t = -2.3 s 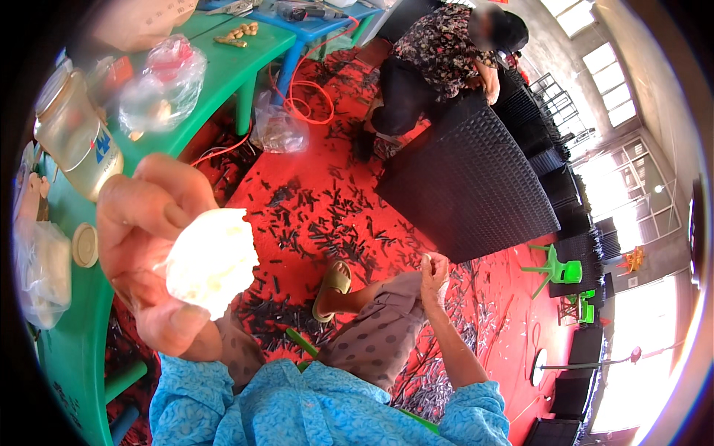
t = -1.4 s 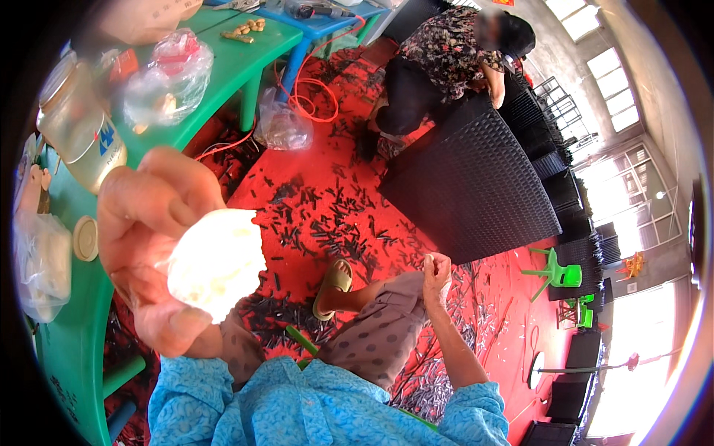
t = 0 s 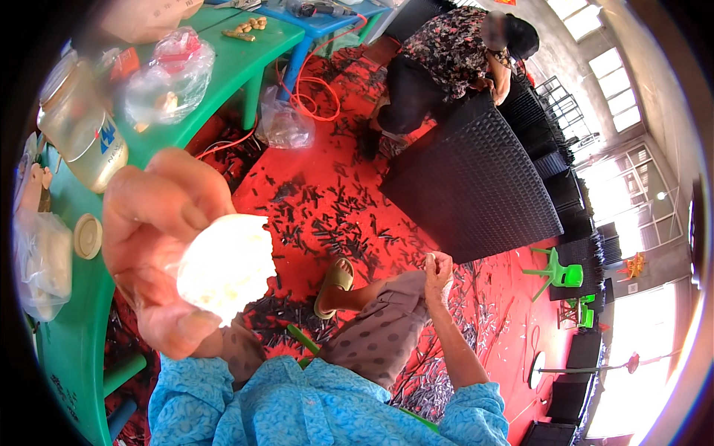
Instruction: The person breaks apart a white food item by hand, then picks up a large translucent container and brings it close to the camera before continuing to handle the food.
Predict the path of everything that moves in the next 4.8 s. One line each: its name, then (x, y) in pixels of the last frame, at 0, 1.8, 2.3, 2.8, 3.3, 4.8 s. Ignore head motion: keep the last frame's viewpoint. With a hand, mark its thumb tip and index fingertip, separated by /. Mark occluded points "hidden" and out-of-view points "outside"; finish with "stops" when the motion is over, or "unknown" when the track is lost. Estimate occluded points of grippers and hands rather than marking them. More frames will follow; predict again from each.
white steamed bun piece: (226, 266) (227, 275) (227, 275) (218, 276) (210, 274) (212, 275)
left hand: (212, 356)/(182, 216) (209, 345)/(185, 229) (210, 343)/(188, 233) (200, 346)/(169, 239) (193, 344)/(162, 236) (196, 356)/(163, 241)

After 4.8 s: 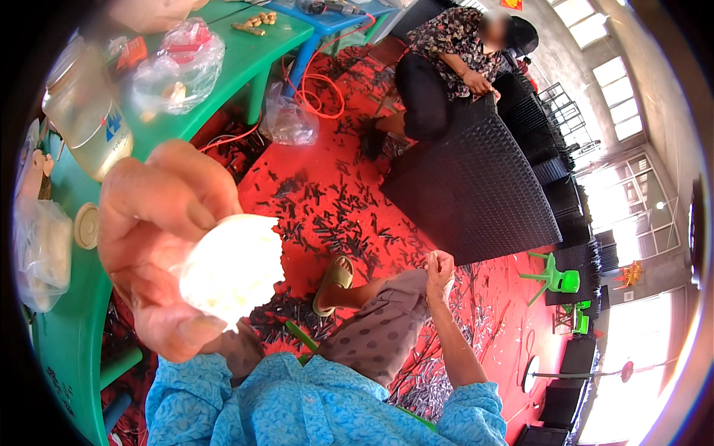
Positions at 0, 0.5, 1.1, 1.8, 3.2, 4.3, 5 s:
white steamed bun piece: (232, 266) (229, 266) (219, 266) (209, 265) (171, 272) (137, 205) (162, 194)
left hand: (213, 351)/(179, 230) (210, 344)/(174, 226) (205, 344)/(174, 215) (189, 331)/(155, 219) (141, 358)/(135, 221) (90, 254)/(118, 145) (144, 145)/(163, 160)
right hand: (433, 254)/(433, 254) (433, 254)/(433, 254) (432, 252)/(433, 253) (432, 252)/(433, 253) (433, 252)/(433, 252) (345, 199)/(331, 184) (442, 358)/(427, 359)

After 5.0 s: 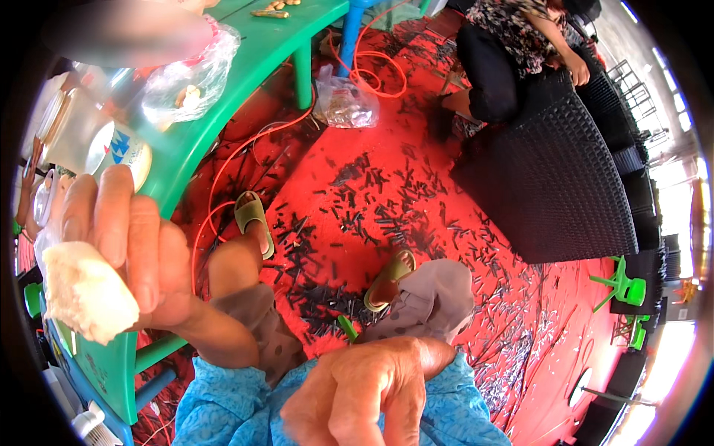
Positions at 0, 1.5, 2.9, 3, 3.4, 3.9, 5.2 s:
white steamed bun piece: (89, 292) (76, 395) (80, 383) (81, 385) (80, 386) (85, 384) (92, 388)
small peeled garlic clove: hidden (371, 197) (380, 183) (381, 186) (377, 188) stops
right hand: outside (380, 207)/(372, 201) (385, 193)/(380, 185) (386, 194)/(381, 186) (382, 196)/(376, 190) stops

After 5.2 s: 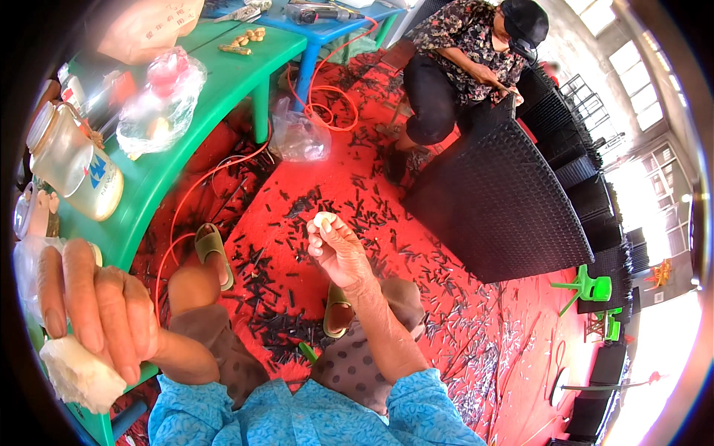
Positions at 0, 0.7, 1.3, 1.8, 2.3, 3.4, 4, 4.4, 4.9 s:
white steamed bun piece: (81, 375) (85, 378) (89, 382) (89, 384) (91, 386) (90, 388) (92, 393) (95, 382) (189, 156)
left hand: (61, 351)/(63, 316) (69, 350)/(70, 327) (79, 365)/(73, 330) (73, 363)/(69, 330) (74, 365)/(71, 331) (72, 366)/(72, 336) (63, 360)/(69, 340) (80, 379)/(74, 325) (147, 169)/(182, 136)

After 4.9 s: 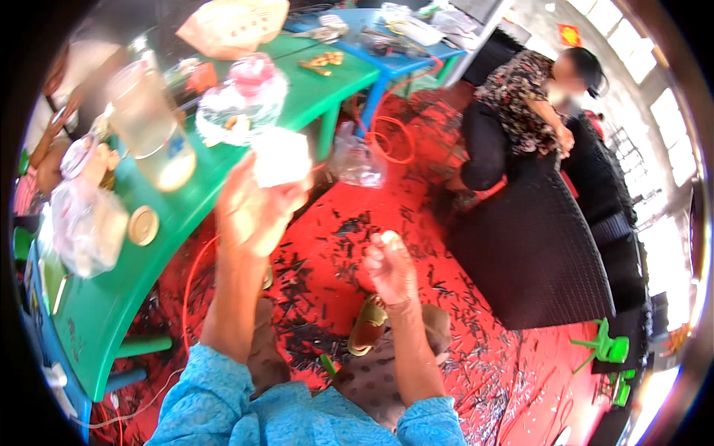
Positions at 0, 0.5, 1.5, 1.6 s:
white steamed bun piece: (281, 157) (231, 125) (380, 263) (381, 262)
small peeled garlic clove: (388, 237) (389, 229) (370, 212) (370, 211)
left hand: (241, 158)/(275, 139) (218, 134)/(234, 125) (368, 258)/(386, 249) (368, 257)/(386, 247)
right hand: (392, 244)/(388, 236) (391, 236)/(386, 228) (377, 217)/(367, 214) (377, 216)/(368, 213)

